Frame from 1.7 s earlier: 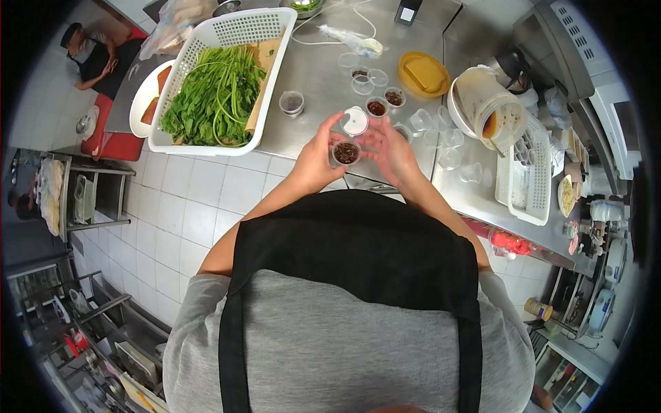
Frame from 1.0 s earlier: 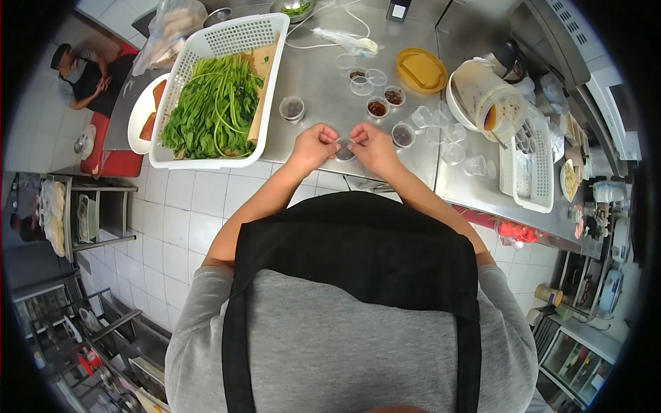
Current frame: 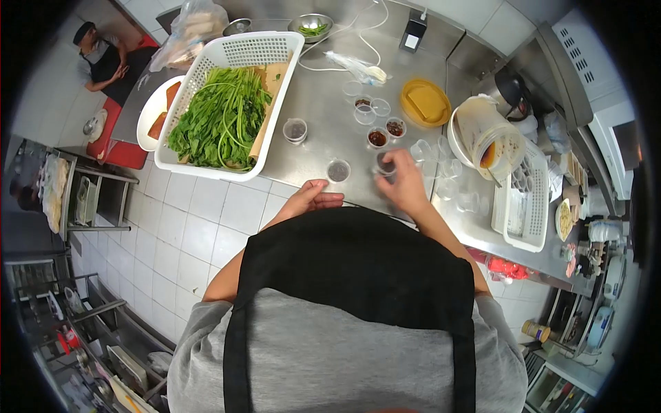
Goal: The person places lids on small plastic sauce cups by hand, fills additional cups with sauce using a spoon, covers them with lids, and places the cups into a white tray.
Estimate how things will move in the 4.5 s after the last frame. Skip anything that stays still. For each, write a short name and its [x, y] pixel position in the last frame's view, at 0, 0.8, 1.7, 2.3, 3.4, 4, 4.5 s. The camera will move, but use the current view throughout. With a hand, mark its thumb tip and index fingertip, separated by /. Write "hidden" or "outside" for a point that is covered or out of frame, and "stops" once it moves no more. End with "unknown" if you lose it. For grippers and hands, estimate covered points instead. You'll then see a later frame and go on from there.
short stack of lidded sauce cups: [385, 163] [311, 91] stops
small plastic sauce cup: [377, 138] [377, 138] [355, 174] [355, 170] [326, 113] stops
small plastic sauce cup: [395, 128] [395, 128] [395, 128] [395, 128] [393, 131] [373, 165] [370, 167]
left hand: [321, 182]/[327, 184] [354, 126]/[350, 122] [346, 168]/[346, 161] [354, 173]/[347, 167] [345, 130]/[343, 118] [365, 168]/[366, 161] [367, 165]/[365, 147]
right hand: [378, 178]/[386, 161] [350, 112]/[361, 84] [359, 185]/[365, 160] [363, 167]/[364, 160] [390, 142]/[398, 114] [370, 179]/[379, 146] [374, 167]/[375, 149]

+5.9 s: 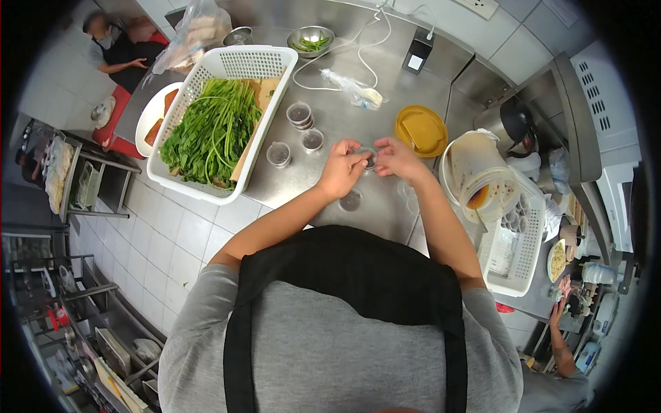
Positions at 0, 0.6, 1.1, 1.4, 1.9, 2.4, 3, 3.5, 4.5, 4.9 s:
small plastic sauce cup: [312, 140] [312, 140] [312, 140] [312, 140] [312, 140] [313, 145] [362, 124] [340, 122] [314, 116] [329, 108]
small plastic sauce cup: [350, 200] [350, 200] [350, 200] [350, 200] [350, 208] [312, 138] [365, 119] [339, 116] [312, 108] [331, 98]
small plastic sauce cup: [367, 159] [367, 158] [366, 162] [366, 160] [350, 205] [309, 133] [366, 114] [338, 110] [311, 101] hidden
short stack of lidded sauce cups: [279, 155] [279, 155] [279, 155] [279, 155] [279, 155] [279, 155] [338, 130] [327, 128] [328, 123] [328, 121]
left hand: [364, 164]/[369, 153] [361, 160]/[356, 150] [361, 163]/[358, 153] [352, 167]/[348, 146] [294, 180]/[263, 155] [290, 169]/[269, 148] [340, 151]/[323, 126] [313, 131]/[292, 105] [319, 134]/[294, 105] [317, 128]/[294, 103]
right hand: [372, 161]/[375, 148] [373, 155]/[371, 149] [367, 160]/[370, 152] [366, 163]/[367, 146] [350, 218]/[354, 202] [306, 149]/[313, 132] [353, 131]/[372, 112] [332, 130]/[344, 106] [307, 120]/[315, 99] [326, 110]/[333, 96]

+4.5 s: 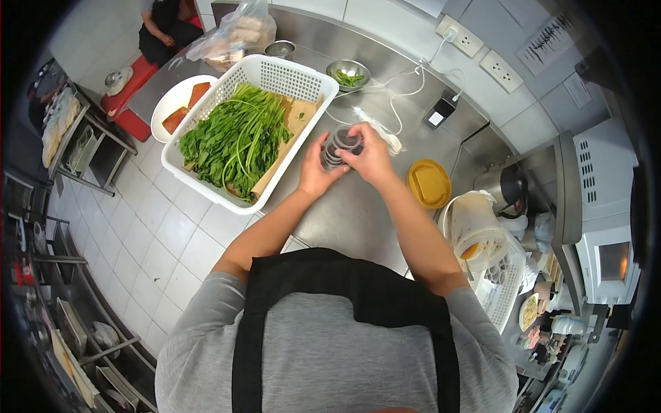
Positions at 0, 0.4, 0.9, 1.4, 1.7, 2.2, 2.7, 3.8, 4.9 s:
small plastic sauce cup: [346, 151] [361, 148] [354, 139] [345, 124] stops
small plastic sauce cup: [347, 144] [366, 139] [355, 133] [347, 120] stops
short stack of lidded sauce cups: [355, 160] [356, 159] [352, 148] [343, 134] stops
clear cup with hinged lid: [409, 234] [409, 234] [409, 234] [409, 234] [409, 234] [409, 234] [410, 232] [431, 272] [469, 282]
metal spoon: [467, 268] [467, 268] [467, 268] [467, 268] [467, 268] [467, 268] [468, 265] [471, 254] [479, 251]
left hand: [344, 168]/[328, 135] [344, 162]/[329, 133] [336, 167]/[320, 141] [333, 176]/[310, 147] [316, 252]/[329, 233] [330, 258]/[337, 245] [404, 243]/[410, 235] [436, 286]/[440, 274] [473, 295]/[482, 272]
right hand: [340, 154]/[353, 137] [360, 149]/[369, 137] [351, 154]/[367, 131] [345, 242]/[347, 224] [359, 262]/[361, 254] [373, 310]/[377, 308] [470, 277]/[477, 275] [479, 267]/[481, 262] [506, 269]/[502, 267]

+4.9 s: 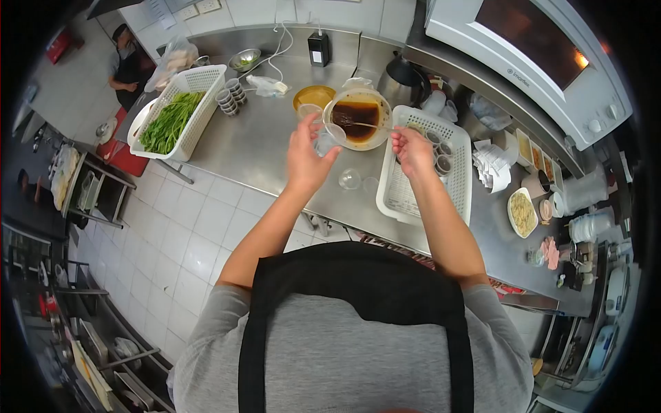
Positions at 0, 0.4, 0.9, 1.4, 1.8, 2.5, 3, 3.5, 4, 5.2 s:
clear cup with hinged lid: [329, 139] [350, 141] [359, 133] [345, 134] [330, 121] [255, 139] stops
clear cup with hinged lid: [318, 167] [318, 167] [318, 167] [318, 167] [318, 167] [318, 167] [312, 173] [287, 152] [303, 134] [351, 127]
metal spoon: [364, 125] [385, 115] [381, 116] [361, 124] [351, 108] [368, 112] [364, 131] [354, 121] [361, 117] [380, 123]
left hand: [339, 150]/[315, 114] [358, 149]/[338, 109] [368, 145]/[329, 110] [355, 147]/[310, 112] [339, 134]/[293, 100] [264, 152]/[244, 131] [314, 186]/[310, 181] [291, 164]/[284, 162] [304, 149]/[299, 143] [361, 138]/[322, 105]
right hand: [400, 126]/[396, 128] [429, 106]/[422, 109] [402, 99]/[401, 98] [391, 124]/[389, 118] [390, 102]/[385, 96] [377, 116]/[375, 108] [358, 131]/[362, 128] [365, 126]/[365, 123] [385, 126]/[383, 124] [417, 121]/[413, 118]

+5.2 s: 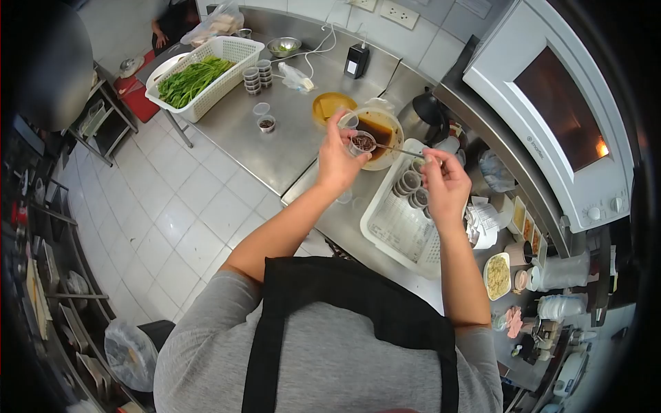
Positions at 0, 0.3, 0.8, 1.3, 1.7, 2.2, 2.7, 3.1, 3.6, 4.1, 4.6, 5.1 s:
clear cup with hinged lid: [362, 144] [357, 141] [350, 140] [325, 132] [324, 134] [348, 147] [360, 149] [352, 143] [291, 126] [235, 124] stops
clear cup with hinged lid: [344, 195] [344, 195] [344, 195] [344, 195] [344, 195] [344, 195] [344, 195] [344, 195] [344, 195] [344, 195] [344, 195] [320, 201]
metal spoon: [390, 149] [382, 148] [393, 138] [370, 145] [367, 138] [386, 146] [389, 149] [373, 142] [394, 137] [384, 147] [388, 135] [373, 149]
left hand: [368, 157]/[342, 113] [364, 154]/[335, 113] [355, 154]/[332, 110] [330, 148]/[310, 101] [330, 149]/[309, 103] [351, 161]/[334, 114] [363, 163]/[338, 113] [358, 158]/[327, 108] [299, 140]/[264, 98] [242, 134]/[219, 107] [293, 187]/[293, 167] [317, 212]/[312, 207]
right hand: [427, 158]/[424, 154] [415, 167]/[413, 159] [411, 159]/[413, 148] [375, 151]/[375, 149] [397, 151]/[395, 151] [426, 161]/[424, 162] [430, 146]/[424, 143] [408, 157]/[405, 149] [437, 159]/[435, 151] [391, 159]/[390, 151] [394, 150]/[394, 140] [378, 152]/[381, 152]

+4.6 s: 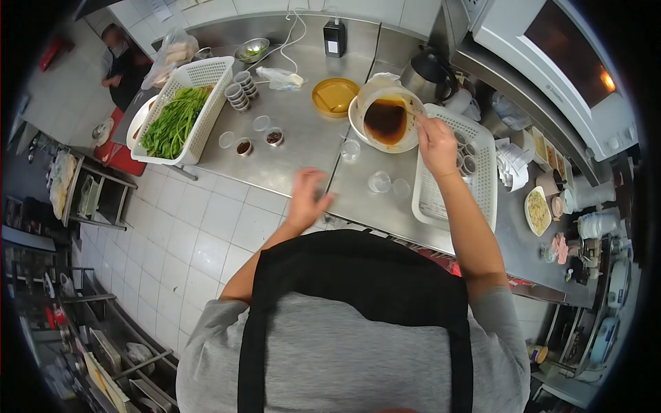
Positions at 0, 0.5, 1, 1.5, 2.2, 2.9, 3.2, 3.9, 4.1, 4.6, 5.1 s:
clear cup with hinged lid: [379, 183] [362, 199] [295, 187] [285, 172] [366, 138] [392, 119] [389, 117] [347, 123] [340, 123] [337, 121] [360, 129]
metal spoon: [411, 114] [399, 131] [390, 126] [387, 118] [415, 133] [443, 125] [443, 124] [409, 124] [393, 130] [393, 117] [409, 138]
left hand: [331, 195]/[323, 175] [365, 212]/[358, 209] [300, 199]/[295, 189] [292, 185]/[285, 171] [380, 150]/[358, 112] [408, 131]/[367, 86] [405, 128]/[361, 86] [360, 136]/[319, 91] [352, 135]/[311, 91] [349, 134]/[308, 91] [372, 142]/[334, 98]
right hand: [422, 127]/[419, 117] [405, 133]/[407, 131] [399, 132]/[399, 129] [404, 127]/[401, 123] [455, 141]/[449, 138] [484, 132]/[479, 120] [486, 135]/[481, 124] [417, 130]/[418, 127] [399, 128]/[401, 125] [413, 123]/[410, 122] [443, 144]/[438, 144]

